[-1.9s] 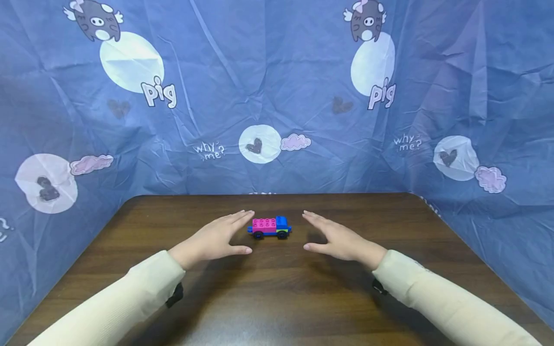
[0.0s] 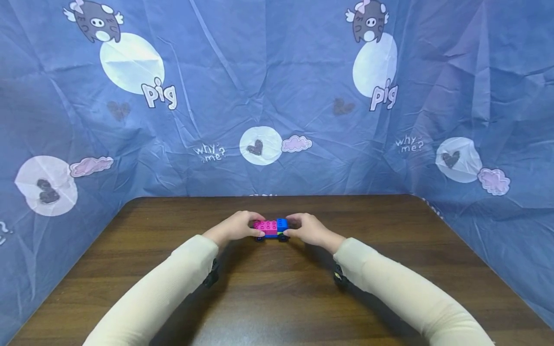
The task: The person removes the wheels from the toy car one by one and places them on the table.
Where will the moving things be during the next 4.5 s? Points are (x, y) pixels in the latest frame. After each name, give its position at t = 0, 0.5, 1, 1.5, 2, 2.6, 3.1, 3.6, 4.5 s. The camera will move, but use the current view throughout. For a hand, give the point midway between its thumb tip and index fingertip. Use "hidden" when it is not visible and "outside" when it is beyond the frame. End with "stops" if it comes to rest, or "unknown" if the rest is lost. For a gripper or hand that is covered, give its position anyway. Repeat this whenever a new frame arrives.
pink and blue toy car: (271, 229) (271, 229) (271, 223) (272, 219) (274, 220) (271, 218) (271, 211) (273, 213) (275, 215)
black toy wheel: (283, 237) (284, 237) (284, 231) (286, 225) (289, 222) (285, 219) (285, 209) stops
left hand: (263, 225) (265, 226) (266, 222) (271, 218) (273, 223) (271, 221) (272, 213) (274, 213) (276, 215)
right hand: (282, 222) (281, 223) (282, 217) (282, 211) (281, 209) (285, 202) (289, 212) (282, 216) (281, 215)

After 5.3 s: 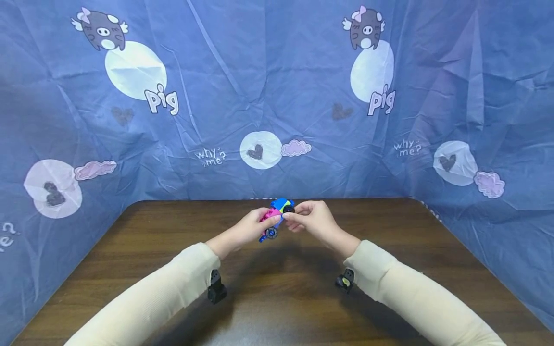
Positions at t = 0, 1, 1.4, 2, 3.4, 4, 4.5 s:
black toy wheel: (288, 211) (288, 211) (298, 206) (310, 206) (316, 232) stops
right hand: (283, 214) (289, 207) (298, 203) (310, 203) (314, 226) stops

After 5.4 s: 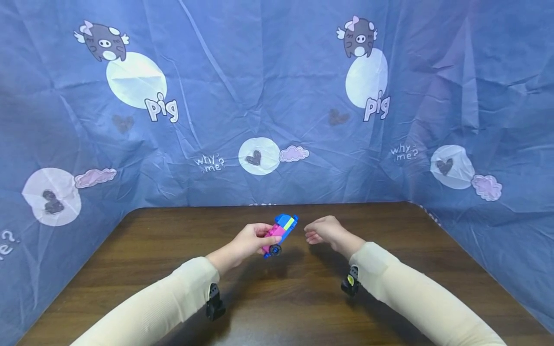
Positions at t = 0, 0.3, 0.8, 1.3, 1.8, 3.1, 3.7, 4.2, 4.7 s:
pink and blue toy car: (279, 233) (280, 232) (275, 229) (275, 225) (276, 225) (273, 226) (271, 225) (268, 228) (267, 231)
black toy wheel: (274, 250) (275, 248) (272, 244) (274, 242) (274, 243) (272, 245) (272, 242) (281, 239) (292, 234)
right hand: (302, 227) (297, 232) (281, 243) (274, 243) (271, 247) (267, 248) (272, 239) (281, 234) (293, 233)

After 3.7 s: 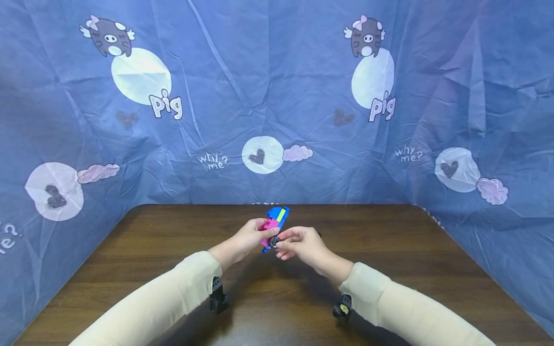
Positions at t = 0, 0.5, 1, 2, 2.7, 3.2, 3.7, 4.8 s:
pink and blue toy car: (274, 225) (271, 228) (269, 230) (272, 236) (271, 237) (271, 238) (271, 239) (277, 231)
black toy wheel: (274, 241) (284, 239) (295, 234) (320, 229) (330, 234) (330, 235) (330, 235) hidden
left hand: (276, 227) (272, 226) (271, 230) (273, 236) (274, 237) (273, 236) (273, 238) (277, 233)
right hand: (275, 239) (284, 234) (296, 233) (320, 226) (329, 231) (330, 232) (330, 232) (321, 228)

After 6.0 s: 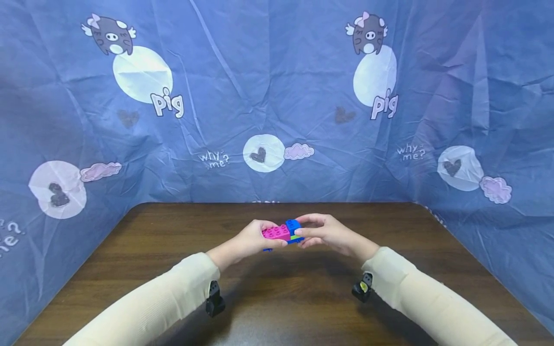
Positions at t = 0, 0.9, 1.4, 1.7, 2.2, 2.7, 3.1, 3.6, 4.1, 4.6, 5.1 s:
pink and blue toy car: (282, 234) (283, 228) (280, 228) (279, 228) (279, 225) (278, 226) (275, 217) (271, 221) (273, 226) (274, 231) (273, 234)
black toy wheel: hidden hidden hidden hidden (275, 211) (278, 211) (277, 201) (275, 203) (284, 215) (287, 221) (288, 223)
left hand: (282, 236) (271, 226) (268, 224) (266, 222) (266, 218) (268, 217) (267, 207) (272, 211) (275, 220) (278, 226) (277, 230)
right hand: (292, 225) (297, 222) (293, 225) (293, 223) (291, 228) (283, 230) (280, 223) (278, 223) (279, 227) stops

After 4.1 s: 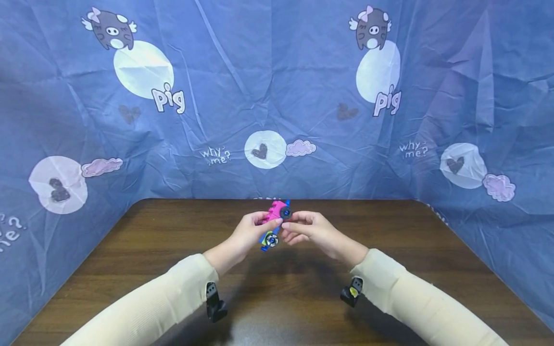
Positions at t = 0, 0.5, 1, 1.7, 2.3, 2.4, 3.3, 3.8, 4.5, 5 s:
black toy wheel: (286, 212) (289, 218) (290, 220) (290, 219) (292, 213) (295, 212) (310, 208) (319, 207) (334, 211) (346, 217)
right hand: (281, 224) (283, 223) (284, 226) (284, 222) (290, 213) (291, 211) (309, 206) (317, 205) (331, 208) (340, 215)

